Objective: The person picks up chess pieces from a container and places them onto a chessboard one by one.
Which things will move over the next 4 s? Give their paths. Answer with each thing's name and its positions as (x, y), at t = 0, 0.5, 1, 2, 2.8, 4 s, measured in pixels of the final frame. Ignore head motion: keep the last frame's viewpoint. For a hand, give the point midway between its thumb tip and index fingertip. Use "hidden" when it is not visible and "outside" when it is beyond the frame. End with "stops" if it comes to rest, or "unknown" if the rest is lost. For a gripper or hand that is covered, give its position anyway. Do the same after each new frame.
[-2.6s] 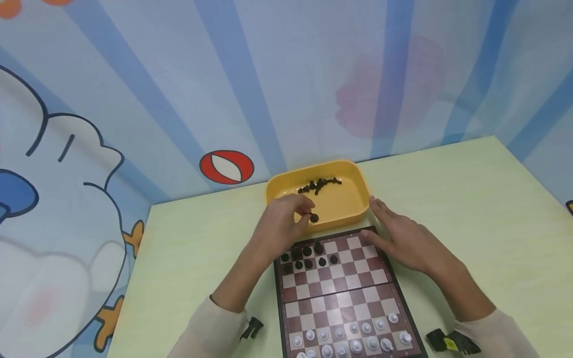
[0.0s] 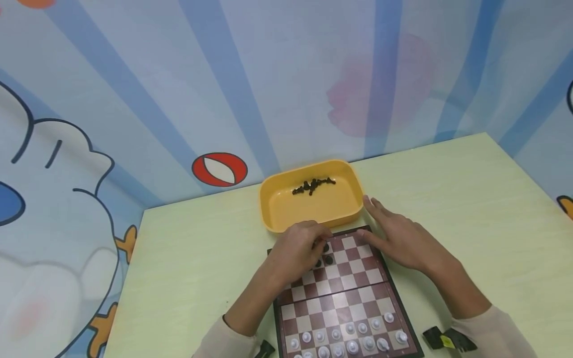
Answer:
left hand: (325, 235) (325, 235) (321, 236) (280, 218) (275, 219) (275, 222)

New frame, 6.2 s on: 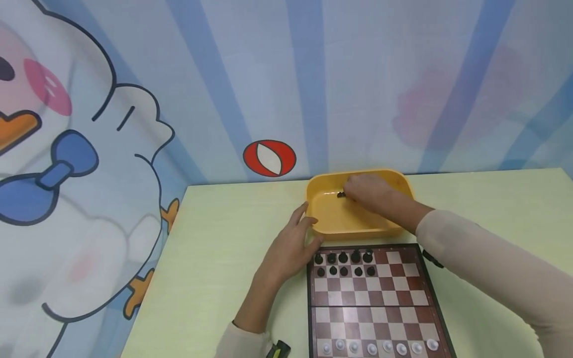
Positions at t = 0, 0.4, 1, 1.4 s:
black chess pawn: hidden hidden (362, 204) (378, 210)
right hand: (349, 195) (348, 198) (354, 202) (371, 206)

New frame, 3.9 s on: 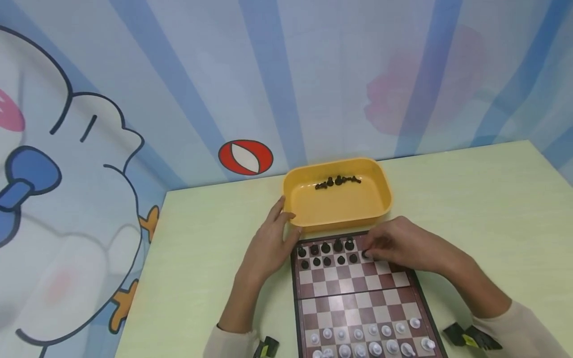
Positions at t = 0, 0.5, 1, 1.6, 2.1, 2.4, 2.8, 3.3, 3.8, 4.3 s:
right hand: (359, 248) (359, 249) (359, 251) (358, 250) (356, 247) (357, 245) (358, 241) (358, 228) (357, 211) (350, 184)

